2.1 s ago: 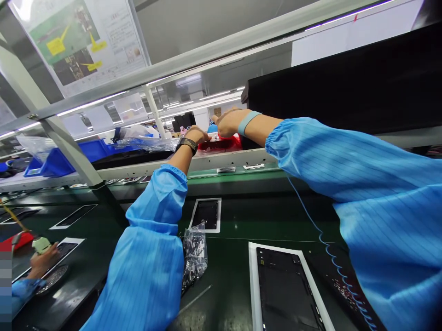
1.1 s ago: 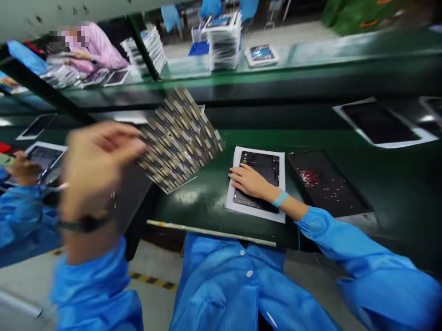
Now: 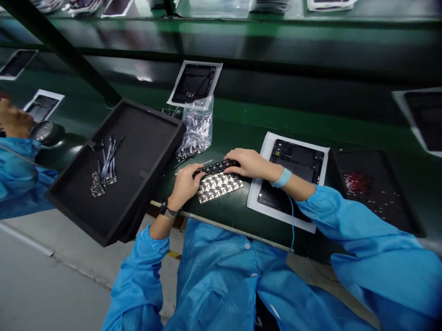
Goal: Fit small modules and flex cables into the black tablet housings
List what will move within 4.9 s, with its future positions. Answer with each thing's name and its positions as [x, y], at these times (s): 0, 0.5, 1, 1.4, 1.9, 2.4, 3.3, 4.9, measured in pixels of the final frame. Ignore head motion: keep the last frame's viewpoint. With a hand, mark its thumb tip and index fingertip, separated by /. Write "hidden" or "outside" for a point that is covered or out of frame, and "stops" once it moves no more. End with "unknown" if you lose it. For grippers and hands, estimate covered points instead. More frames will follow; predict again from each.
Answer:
panel of small circuit boards: [219, 182] [216, 183] [215, 183] [215, 183] [215, 184] [214, 184] [217, 179] [206, 175]
left hand: [204, 172]/[206, 169] [204, 173]/[206, 170] [208, 167]/[208, 170] [210, 167]/[212, 166] [211, 165]/[212, 170] [199, 169]/[199, 173] [232, 196]/[237, 177] unknown
right hand: [225, 170]/[226, 165] [228, 169]/[226, 164] [226, 162]/[231, 163] [226, 161]/[230, 164] [215, 162]/[220, 166] [216, 164]/[219, 166] [231, 137]/[231, 140] [330, 196]/[325, 196]

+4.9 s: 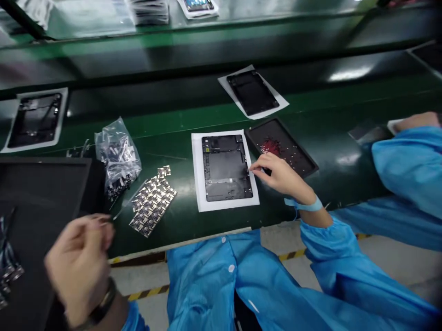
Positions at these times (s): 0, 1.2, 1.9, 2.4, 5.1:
black tablet housing on white sheet: [226, 167] [226, 167] [226, 167] [226, 167] [190, 118]
small circuit module with flex cable: hidden [237, 186] [237, 187] [237, 188] [137, 118]
right hand: [252, 173]/[251, 174] [242, 188]/[242, 191] stops

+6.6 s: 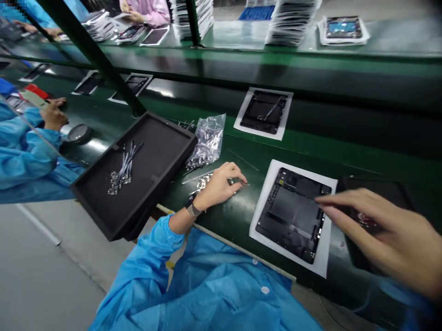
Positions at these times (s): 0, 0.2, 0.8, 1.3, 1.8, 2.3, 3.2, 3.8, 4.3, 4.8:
small circuit module: [243, 182] [224, 210] [192, 215] [197, 193] [254, 199] [255, 200] [259, 201] [264, 212] [265, 209] [260, 209]
thin black flex cable: [197, 177] [197, 177] [178, 178] [201, 176] [276, 199] [277, 202] [281, 205] [284, 192] [293, 191] [268, 212]
left hand: [242, 183]/[244, 184] [227, 209]/[226, 209] [193, 218]/[194, 212] [197, 195]/[199, 191] [254, 200]/[256, 190] [256, 203]/[256, 197] [260, 204]/[258, 196] [265, 211]/[273, 214] [272, 212]/[269, 214] [262, 213]/[262, 217]
right hand: [319, 212]/[310, 204] [226, 176]/[221, 177] [182, 184]/[184, 185] [200, 179]/[208, 177] [261, 202]/[263, 202] [263, 203]/[265, 205] [266, 206]/[265, 204] [289, 178]/[286, 172] [313, 158]/[309, 164] [269, 215]/[269, 213]

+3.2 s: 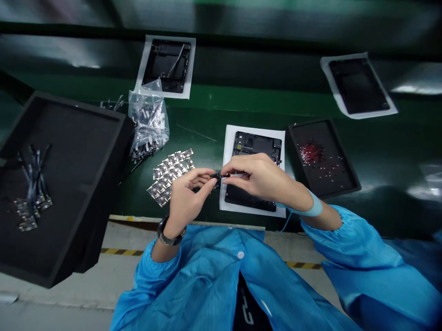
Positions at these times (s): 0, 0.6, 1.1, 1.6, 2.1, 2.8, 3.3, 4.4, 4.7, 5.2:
small circuit module: [216, 177] [225, 186] [226, 182] [220, 185] [211, 184] [211, 183] [213, 184] [217, 189] [222, 177] [217, 176]
thin black flex cable: [236, 175] [236, 159] [245, 156] [225, 187] [230, 174] [228, 177] [231, 176] [234, 183] [235, 180] [243, 189]
left hand: [217, 180]/[214, 172] [226, 184]/[233, 185] [233, 183]/[231, 185] [222, 188]/[223, 192] [214, 189]/[213, 181] [214, 188]/[209, 176] [215, 189]/[210, 175] [218, 192]/[219, 178] [214, 188]/[210, 171] [221, 175]/[216, 173]
right hand: [223, 180]/[223, 178] [235, 142]/[233, 137] [258, 114]/[256, 122] [228, 189]/[227, 186] [221, 180]/[224, 181] [217, 185]/[222, 184] [219, 185]/[221, 184] [225, 188]/[226, 190] [232, 180]/[234, 184] [328, 163]/[317, 156]

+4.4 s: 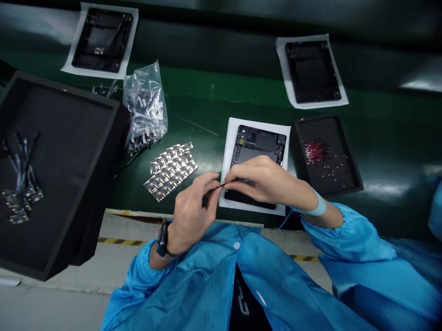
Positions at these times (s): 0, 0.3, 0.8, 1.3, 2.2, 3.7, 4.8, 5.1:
small circuit module: [218, 186] [223, 174] [219, 172] [212, 172] [253, 161] [252, 169] [252, 168] [251, 172]
thin black flex cable: [236, 181] [236, 178] [243, 187] [243, 195] [258, 204] [238, 194] [243, 193] [239, 196]
left hand: [219, 189]/[221, 175] [215, 185]/[211, 167] [223, 171]/[217, 168] [215, 171]/[210, 168] [255, 159]/[253, 157] [251, 169]/[256, 166] [251, 168]/[255, 166] [252, 171]/[255, 170]
right hand: [227, 186]/[228, 187] [235, 177]/[236, 181] [337, 162]/[326, 154] [323, 140]/[318, 141] [339, 131]/[332, 135] [259, 171]/[258, 177] [258, 172]/[258, 175] [256, 177]/[254, 178]

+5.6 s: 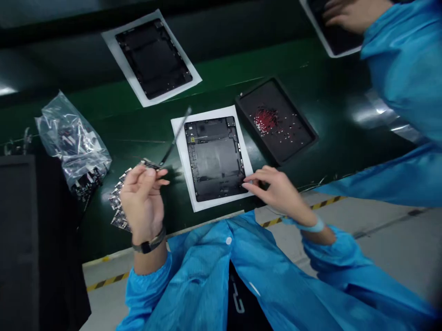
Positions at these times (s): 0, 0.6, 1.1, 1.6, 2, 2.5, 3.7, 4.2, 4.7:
black tablet housing on white sheet: [215, 158] [215, 158] [215, 158] [215, 158] [215, 158] [215, 158] [210, 169] [173, 110] [130, 41]
black tablet housing on white sheet: [153, 58] [153, 58] [153, 58] [153, 58] [153, 58] [153, 58] [70, 55] [215, 74] [216, 165]
small circuit module: [150, 165] [210, 175] [224, 180] [227, 185] [227, 187] [229, 186] [209, 184] stops
thin black flex cable: [175, 138] [222, 150] [231, 154] [231, 156] [225, 157] [227, 157] [212, 166] [212, 166] hidden
left hand: [158, 169]/[148, 166] [215, 177]/[206, 169] [229, 182]/[224, 176] [232, 184]/[226, 181] [232, 186]/[226, 184] [234, 186]/[227, 184] [190, 118]/[187, 115] unknown
right hand: [244, 180]/[246, 180] [231, 178]/[229, 183] [231, 183]/[233, 189] [233, 185]/[235, 190] [233, 186]/[235, 191] [233, 186]/[236, 191] [82, 37]/[95, 45] [270, 83]/[270, 90] [244, 177]/[239, 177]

